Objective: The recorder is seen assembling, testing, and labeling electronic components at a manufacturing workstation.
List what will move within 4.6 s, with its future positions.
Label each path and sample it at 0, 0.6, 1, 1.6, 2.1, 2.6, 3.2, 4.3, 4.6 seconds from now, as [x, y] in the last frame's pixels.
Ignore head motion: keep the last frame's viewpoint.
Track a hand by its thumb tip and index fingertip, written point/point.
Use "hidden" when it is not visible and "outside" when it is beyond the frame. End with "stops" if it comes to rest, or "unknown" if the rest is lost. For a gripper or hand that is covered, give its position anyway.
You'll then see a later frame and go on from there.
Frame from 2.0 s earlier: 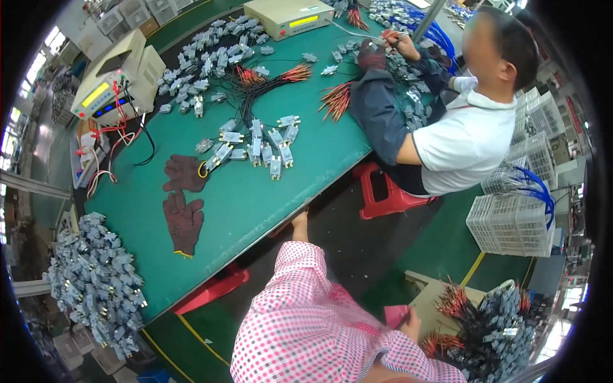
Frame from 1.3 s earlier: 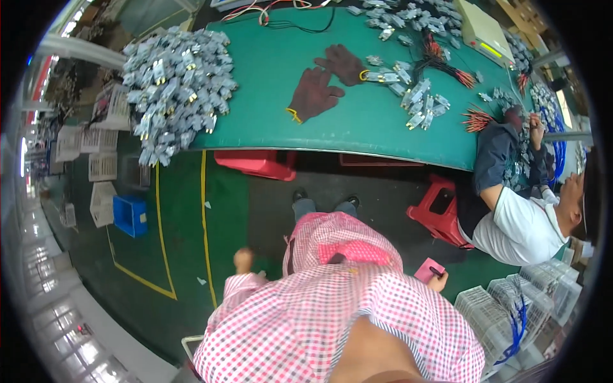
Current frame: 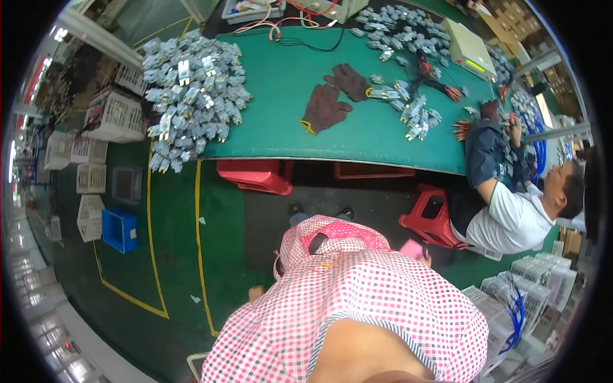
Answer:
pink paper label card: [411, 250] [316, 188] [320, 190] [350, 185] [392, 197] [434, 227] [375, 285] [242, 340] [242, 338]
black pen with gold tip: [425, 252] [330, 223] [341, 204] [351, 205] [391, 217] [427, 241] [361, 292] [258, 341] [238, 347]
left hand: [256, 278]/[254, 280] [311, 199]/[319, 194] [312, 202]/[318, 196] [340, 206]/[344, 185] [372, 221]/[389, 202] [410, 233]/[428, 229] [354, 269]/[359, 273] [164, 226]/[166, 223] [156, 228]/[157, 226]
right hand: [416, 248]/[417, 245] [321, 220]/[320, 205] [333, 200]/[343, 188] [338, 199]/[360, 185] [377, 206]/[397, 200] [424, 225]/[434, 227] [373, 285]/[374, 290] [243, 333]/[249, 338] [243, 331]/[249, 336]

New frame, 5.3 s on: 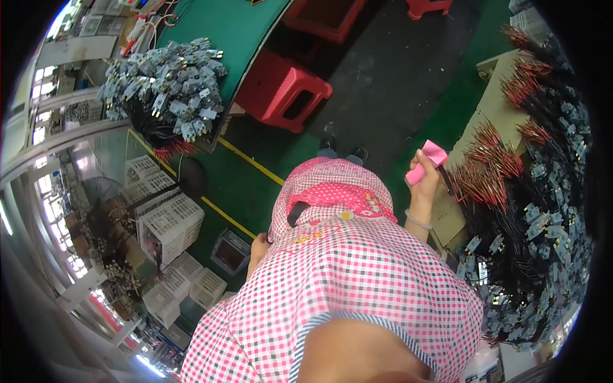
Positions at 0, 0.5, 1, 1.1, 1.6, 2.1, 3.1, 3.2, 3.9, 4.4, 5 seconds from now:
pink paper label card: [428, 160] [407, 98] [395, 67] [398, 66] [395, 61] [379, 46] outside outside outside [224, 1] outside
black pen with gold tip: [446, 179] [420, 111] [399, 73] [402, 72] [399, 65] [391, 50] outside outside outside outside outside
grey thermostat component with black wire: hidden hidden hidden hidden hidden hidden [206, 11] [192, 18] stops
left hand: [270, 237]/[269, 236] [314, 92]/[315, 90] [289, 55]/[282, 54] [286, 58]/[277, 55] [269, 37]/[267, 38] [316, 30]/[318, 28] [232, 29]/[233, 30] [224, 15]/[212, 21] [230, 14]/[219, 9] [234, 11]/[226, 6] [219, 3]/outside
right hand: [418, 149]/[423, 149] [396, 92]/[407, 92] [390, 65]/[397, 65] [394, 64]/[400, 64] [392, 59]/[396, 61] [373, 46]/[376, 40] outside outside outside outside outside

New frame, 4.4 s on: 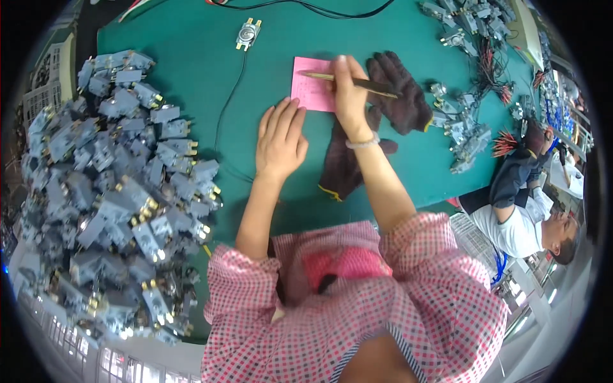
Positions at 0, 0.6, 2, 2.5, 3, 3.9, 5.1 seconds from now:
black pen with gold tip: [352, 82] [371, 92] [365, 89] [358, 97] [362, 87] [362, 88] [368, 86]
left hand: [299, 132]/[303, 108] [307, 88]/[316, 63] [303, 89]/[301, 64] [303, 89]/[300, 64] [304, 90]/[301, 64] [303, 90]/[300, 64] [309, 92]/[302, 63]
right hand: [339, 60]/[329, 72] [333, 71]/[346, 87] [328, 71]/[340, 82] [321, 60]/[334, 69] [320, 68]/[335, 82] [323, 72]/[336, 84] [329, 70]/[339, 82]

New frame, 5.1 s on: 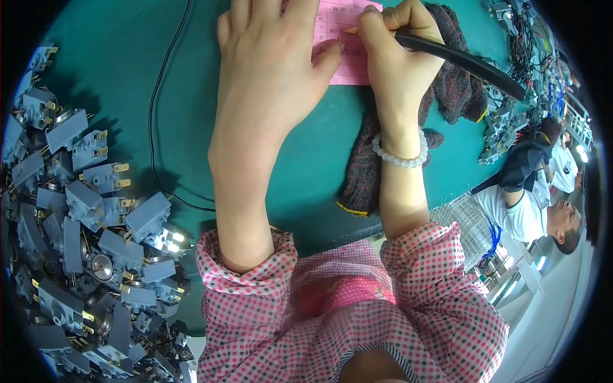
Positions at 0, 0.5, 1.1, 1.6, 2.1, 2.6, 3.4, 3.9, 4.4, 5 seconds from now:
black pen with gold tip: [439, 52] [442, 54] [443, 62] [444, 68] [460, 58] [460, 55] [425, 96] [429, 95] stops
left hand: [332, 47]/outside [331, 46]/outside [330, 47]/outside [342, 40]/outside [295, 29]/outside [316, 43]/outside [331, 69]/outside stops

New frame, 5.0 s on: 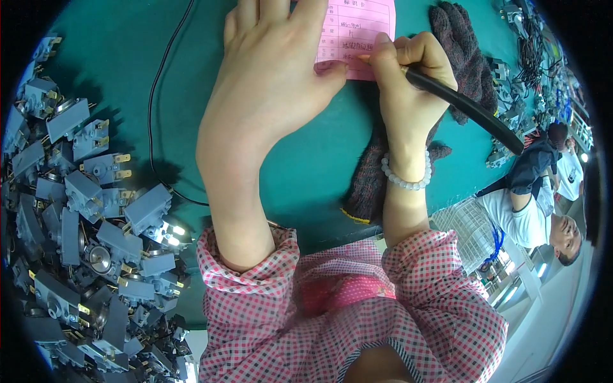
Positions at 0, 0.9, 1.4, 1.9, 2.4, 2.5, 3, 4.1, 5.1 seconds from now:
black pen with gold tip: [446, 94] [441, 104] [442, 108] [491, 219] [517, 341] [514, 348] [467, 321] outside hidden
left hand: [340, 63]/outside [336, 66]/outside [335, 64]/outside [492, 258]/[466, 240] [495, 357]/[478, 349] [493, 356]/[477, 340] [488, 326]/[472, 333] outside outside
right hand: [377, 41]/[399, 68] [368, 48]/[392, 76] [372, 52]/[393, 78] [510, 159]/[510, 161] [581, 204]/[583, 197] [557, 211]/[582, 193] [478, 296]/[489, 299] unknown

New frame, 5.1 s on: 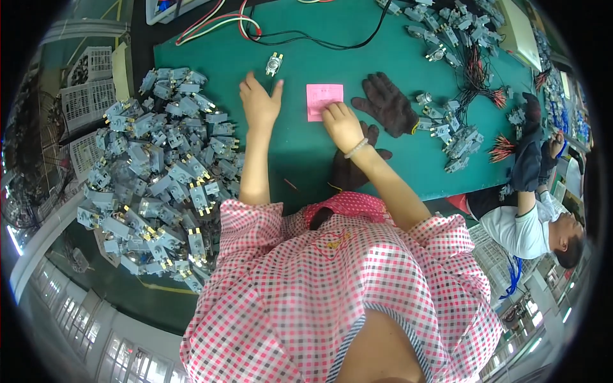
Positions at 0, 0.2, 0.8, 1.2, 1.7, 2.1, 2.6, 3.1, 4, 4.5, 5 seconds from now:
grey thermostat component with black wire: [274, 64] [269, 65] [391, 138] [432, 200] [416, 226] [406, 233] [407, 229] [404, 228] [379, 226] stops
left hand: [277, 80]/[252, 73] [278, 75]/[259, 62] [367, 161]/[369, 131] [396, 215]/[395, 196] [389, 224]/[387, 210] [379, 226]/[377, 216] [382, 223]/[382, 212] [387, 221]/[395, 208] [361, 220]/[373, 218] stops
right hand: [328, 119]/[325, 112] [330, 124]/[328, 117] [414, 123]/[397, 110] [460, 193]/[447, 177] [448, 232]/[449, 217] [436, 235]/[433, 227] [446, 235]/[433, 209] [430, 226]/[418, 210] [401, 194]/[372, 205] [399, 201]/[382, 200] [395, 201]/[382, 206]

